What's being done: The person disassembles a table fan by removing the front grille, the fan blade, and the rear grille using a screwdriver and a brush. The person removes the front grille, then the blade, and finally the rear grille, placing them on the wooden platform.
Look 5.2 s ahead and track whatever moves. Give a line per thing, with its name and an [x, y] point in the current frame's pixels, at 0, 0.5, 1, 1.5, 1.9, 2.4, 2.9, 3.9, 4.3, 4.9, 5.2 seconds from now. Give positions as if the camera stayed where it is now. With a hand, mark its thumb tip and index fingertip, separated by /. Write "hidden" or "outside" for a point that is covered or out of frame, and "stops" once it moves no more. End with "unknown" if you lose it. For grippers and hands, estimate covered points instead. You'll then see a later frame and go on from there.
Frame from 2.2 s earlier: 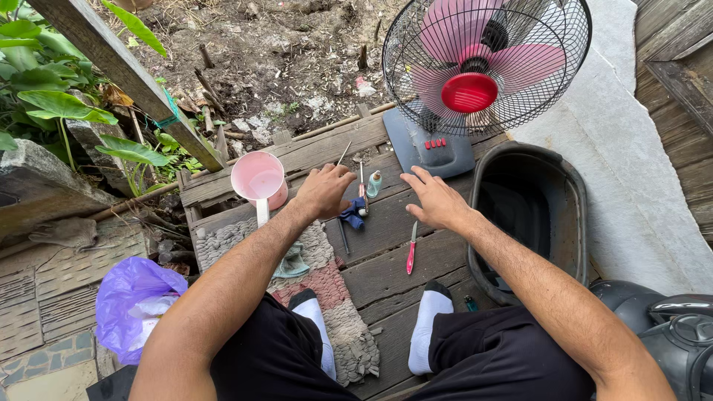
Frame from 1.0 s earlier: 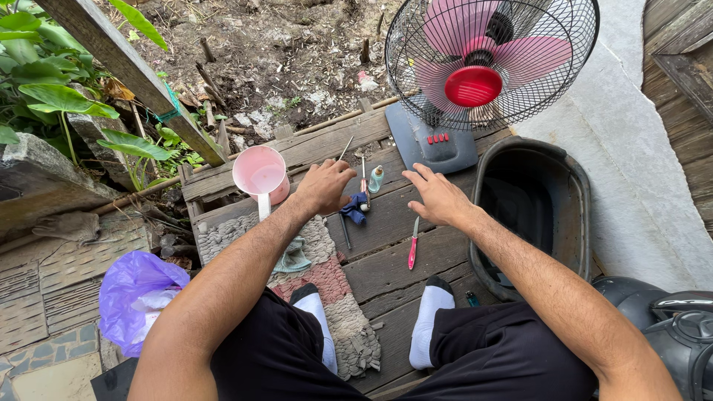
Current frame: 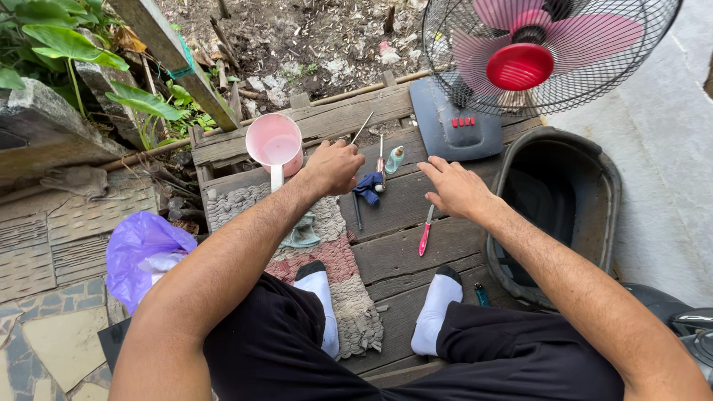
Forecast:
small knife with red handle: [426, 232] [426, 232] [426, 232] [426, 232] [426, 232] [426, 232] [426, 232] [426, 232] [426, 232] [414, 204] [412, 198]
small clear oil bottle: [394, 159] [394, 159] [394, 159] [394, 159] [394, 151] [396, 154] [387, 174] [376, 193] stops
dark blue cloth: [369, 187] [369, 187] [369, 187] [369, 187] [381, 178] [378, 183] [366, 211] [359, 243] stops
short screwdriver with striped handle: [380, 165] [380, 165] [380, 165] [380, 165] [380, 165] [380, 164] [365, 191] [362, 204] stops
black and red brush: [358, 208] [358, 208] [358, 208] [358, 208] [358, 208] [354, 159] [342, 182] [344, 200] stops
left hand: [352, 183]/[353, 165] [335, 192]/[340, 177] [335, 195]/[338, 188] [377, 190]/[368, 172] [389, 185]/[370, 170] [386, 190]/[371, 176] [375, 215]/[357, 203] [375, 203]/[359, 193] [349, 174]/[342, 165] [347, 168]/[340, 162] [355, 178]/[349, 177]
right hand: [431, 198]/[422, 164] [399, 195]/[386, 165] [412, 204]/[406, 183] [418, 178]/[417, 154] [402, 176]/[404, 148] [392, 166]/[397, 151] [386, 186]/[385, 169] [419, 214]/[427, 211] [420, 224]/[428, 221] [410, 208]/[419, 207] [409, 203]/[418, 201]

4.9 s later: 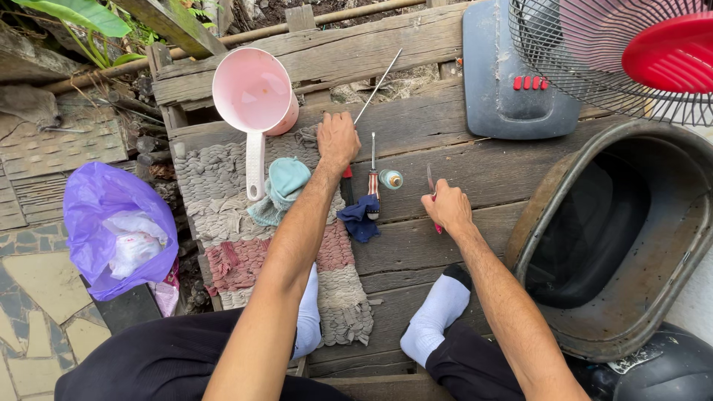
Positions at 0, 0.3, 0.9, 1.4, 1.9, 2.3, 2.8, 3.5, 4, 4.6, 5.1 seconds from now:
table fan with pink blades: [618, 58] [618, 58] [618, 58] [618, 58] [618, 58] [618, 58] [671, 11] outside [535, 1] [542, 11] [547, 19]
small knife with red handle: [433, 198] [433, 191] [433, 178] [499, 169] outside outside outside outside outside outside outside
long screwdriver with red handle: [367, 105] [365, 118] [361, 177] [371, 229] stops
left hand: [354, 132]/[346, 122] [363, 153]/[355, 150] [366, 201]/[355, 196] [366, 165]/[354, 156] [483, 32]/[459, 34] [504, 3]/outside [525, 54]/outside [467, 28]/outside [399, 37]/outside [408, 38]/outside [416, 46]/outside
right hand: [428, 197]/[440, 195] [428, 192]/[439, 188] [432, 183]/[439, 182] [489, 179]/[504, 173] outside outside outside outside [635, 138]/outside [633, 144]/[711, 79] [637, 153]/[701, 77]

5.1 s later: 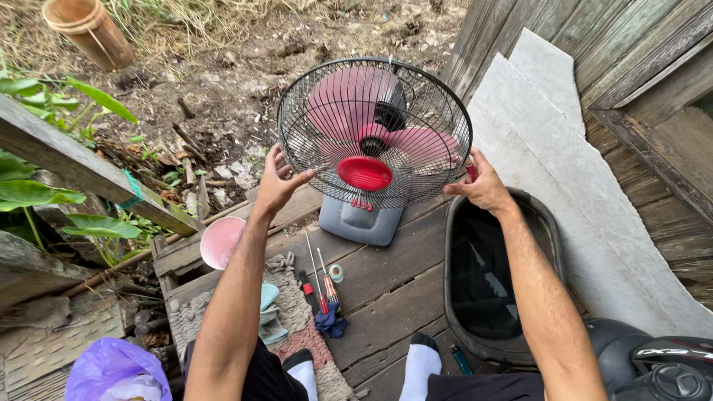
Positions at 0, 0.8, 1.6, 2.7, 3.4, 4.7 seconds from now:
table fan with pink blades: [372, 147] [377, 154] [345, 137] [350, 134] [353, 136] [358, 143]
small knife with red handle: [471, 170] hidden hidden hidden hidden [452, 100]
left hand: [312, 174]/[275, 145] [409, 137]/[380, 85] [415, 140]/[374, 91] [414, 142]/[378, 93] [415, 143]/[378, 94] [409, 152]/[375, 102]
right hand: [447, 189]/[458, 149] [428, 98]/[428, 96] [402, 83]/[405, 79] [416, 91]/[420, 90] [412, 83]/[415, 91] [438, 107]/[432, 105]

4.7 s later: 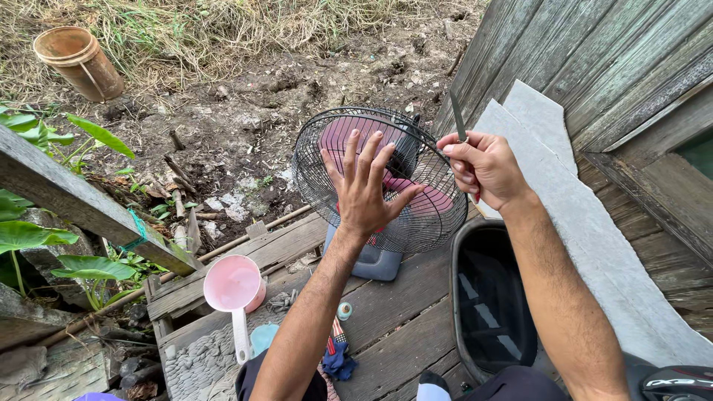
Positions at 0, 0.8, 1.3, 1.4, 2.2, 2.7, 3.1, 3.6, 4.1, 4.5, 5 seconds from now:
small knife with red handle: [463, 143] [447, 154] [452, 159] [452, 159] [463, 187] [466, 194] [476, 191] [476, 194] [489, 194] [504, 194] [503, 195]
left hand: [423, 191]/[390, 145] [419, 193]/[387, 149] [410, 194]/[379, 149] [410, 194]/[379, 149] [401, 194]/[369, 150] [404, 195]/[370, 151] [404, 192]/[371, 150] [402, 188]/[367, 144] [327, 161]/[297, 141] [303, 158]/[287, 142] [303, 173]/[286, 155]
right hand: [451, 149]/[443, 147] [433, 164]/[427, 166] [436, 164]/[430, 165] [438, 165]/[430, 167] [444, 193]/[438, 193] [447, 202]/[441, 205] [456, 193]/[449, 196] [455, 197]/[454, 196] [467, 197]/[467, 192] [484, 194]/[483, 186] [482, 192]/[483, 185]

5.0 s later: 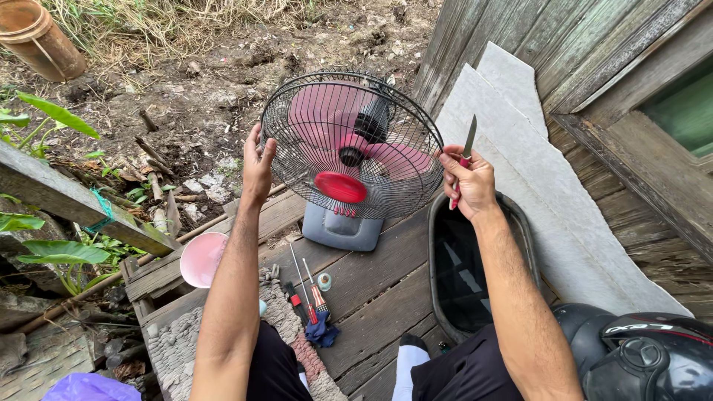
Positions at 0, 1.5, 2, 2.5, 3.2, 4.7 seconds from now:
table fan with pink blades: [351, 156] [379, 152] [380, 138] [384, 132] [390, 136] [424, 134]
small knife with red handle: [465, 159] [311, 135] hidden hidden [273, 129] [399, 131]
left hand: [271, 141]/[256, 124] [341, 163]/[294, 166] [304, 178]/[298, 180] [319, 188]/[328, 185] [312, 185]/[326, 182] [356, 197]/[371, 199]
right hand: [445, 157]/[446, 150] [311, 140]/[315, 129] [283, 142]/[291, 141] [285, 154]/[297, 149] [285, 127]/[292, 119] [389, 148]/[408, 131]

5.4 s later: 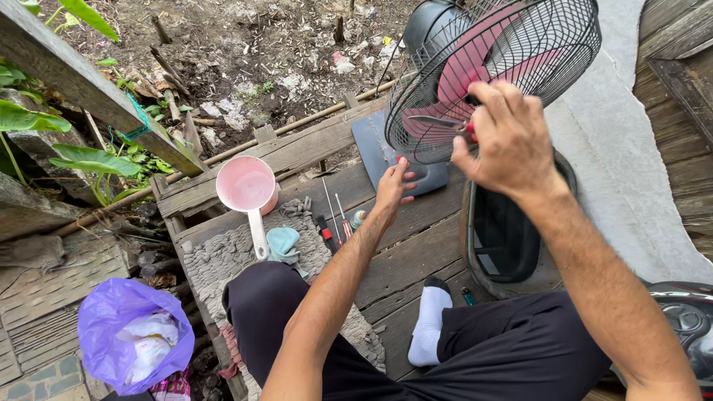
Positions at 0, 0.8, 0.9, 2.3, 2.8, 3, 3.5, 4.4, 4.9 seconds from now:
table fan with pink blades: [479, 84] [484, 93] [490, 92] [477, 95] [482, 97] stops
small knife with red handle: [457, 126] [418, 170] [420, 168] [422, 162] [417, 161] [418, 162] [414, 163] [409, 161] [413, 170]
left hand: [402, 161]/[409, 166] [426, 125]/[397, 86] [430, 130]/[402, 86] [415, 108]/[409, 95] [410, 106]/[407, 99] [412, 107]/[407, 96] [414, 111]/[406, 99] [409, 111]/[404, 102] [403, 115]/[392, 100]
right hand: [458, 136]/[480, 125] [416, 180]/[411, 190] [416, 176]/[411, 188] [426, 169]/[438, 170] [419, 168]/[432, 168] [419, 169]/[433, 174] [424, 174]/[434, 166] [420, 175]/[430, 165] [423, 178]/[430, 178]

